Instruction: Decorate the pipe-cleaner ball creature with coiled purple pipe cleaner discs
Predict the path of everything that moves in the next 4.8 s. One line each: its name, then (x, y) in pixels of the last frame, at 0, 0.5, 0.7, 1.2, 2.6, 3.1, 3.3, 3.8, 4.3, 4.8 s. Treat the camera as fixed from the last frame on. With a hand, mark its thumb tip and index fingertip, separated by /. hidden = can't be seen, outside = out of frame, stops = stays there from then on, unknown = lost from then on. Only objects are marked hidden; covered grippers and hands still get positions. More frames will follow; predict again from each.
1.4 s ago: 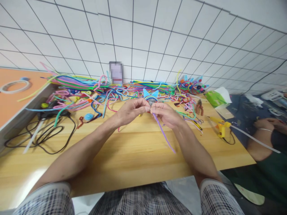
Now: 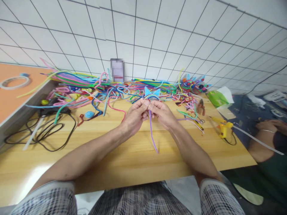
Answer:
purple pipe cleaner: (151, 130) (161, 130) (153, 127) (164, 131) (150, 128) (164, 135) (156, 130) (161, 132) (155, 132) (148, 123)
left hand: (153, 100)/(148, 107) (156, 106)/(149, 108) (155, 103)/(148, 108) (156, 107)/(151, 107) (154, 102)/(148, 107) (155, 109)/(149, 109) (155, 104)/(149, 107) (154, 104)/(150, 108) (155, 103)/(149, 108) (152, 101)/(148, 105)

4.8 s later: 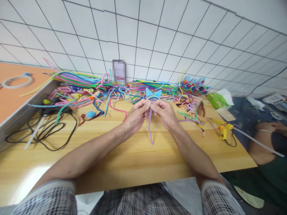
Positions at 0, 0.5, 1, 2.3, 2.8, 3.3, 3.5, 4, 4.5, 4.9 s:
purple pipe cleaner: (150, 124) (162, 128) (155, 126) (159, 125) (155, 123) (155, 125) (160, 126) (152, 122) (155, 120) (157, 122)
left hand: (154, 102)/(149, 106) (156, 108)/(153, 109) (154, 102)/(150, 106) (152, 105)/(150, 108) (150, 103)/(148, 107) (153, 105)/(150, 109) (150, 106)/(149, 110) (150, 102)/(148, 107) (150, 103)/(149, 107) (151, 105)/(150, 107)

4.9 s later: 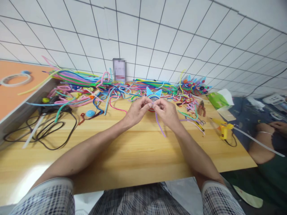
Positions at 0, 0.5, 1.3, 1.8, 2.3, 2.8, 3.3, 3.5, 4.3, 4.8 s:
purple pipe cleaner: (158, 121) (153, 120) (154, 121) (164, 125) (155, 119) (161, 125) (158, 121) stops

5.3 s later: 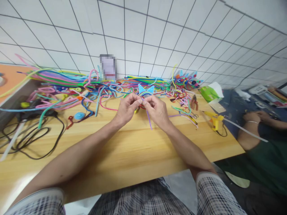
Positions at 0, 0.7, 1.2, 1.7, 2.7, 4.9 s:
purple pipe cleaner: (148, 116) (150, 116) (153, 117) (165, 134) (164, 136) (163, 138)
left hand: (144, 100)/(140, 103) (144, 101)/(141, 103) (145, 103)/(141, 105) (154, 124)/(151, 128) (153, 125)/(150, 129) (152, 126)/(150, 130)
right hand: (143, 101)/(144, 105) (143, 101)/(144, 104) (146, 101)/(146, 104) (182, 88)/(185, 81) (194, 87)/(195, 85) (174, 98)/(172, 95)

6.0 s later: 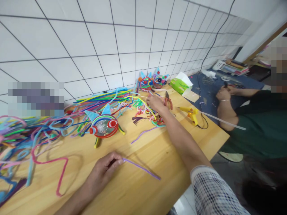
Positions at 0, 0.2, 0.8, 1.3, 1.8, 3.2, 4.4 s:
purple pipe cleaner: (141, 168) (142, 168) (141, 167) (142, 167) (142, 168) (140, 168) (111, 148)
left hand: (121, 159)/(122, 164) (121, 160)/(122, 164) (121, 160)/(122, 164) (121, 160)/(122, 163) (121, 160)/(122, 164) (122, 159)/(123, 162) (106, 152)/(105, 154)
right hand: (148, 101)/(146, 101) (148, 99)/(148, 100) (154, 96)/(153, 95) (150, 99)/(147, 99) (144, 98)/(145, 99) unknown

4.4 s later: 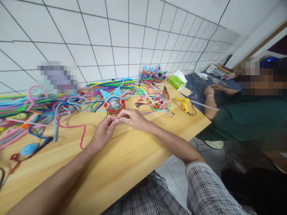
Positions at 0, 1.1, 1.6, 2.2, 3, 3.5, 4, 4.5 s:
purple pipe cleaner: (122, 118) (106, 109) (114, 122) (110, 111) (106, 110) (107, 110) (106, 110) (111, 115)
left hand: (118, 120)/(117, 123) (104, 108)/(106, 113) (101, 108)/(104, 113) (108, 110)/(109, 113) (103, 109)/(105, 113) stops
right hand: (118, 119)/(118, 120) (103, 109)/(106, 107) (104, 110)/(107, 108) (110, 111)/(110, 108) (106, 108)/(107, 111) (108, 108)/(111, 112) (106, 108)/(109, 111) (107, 108)/(111, 112)

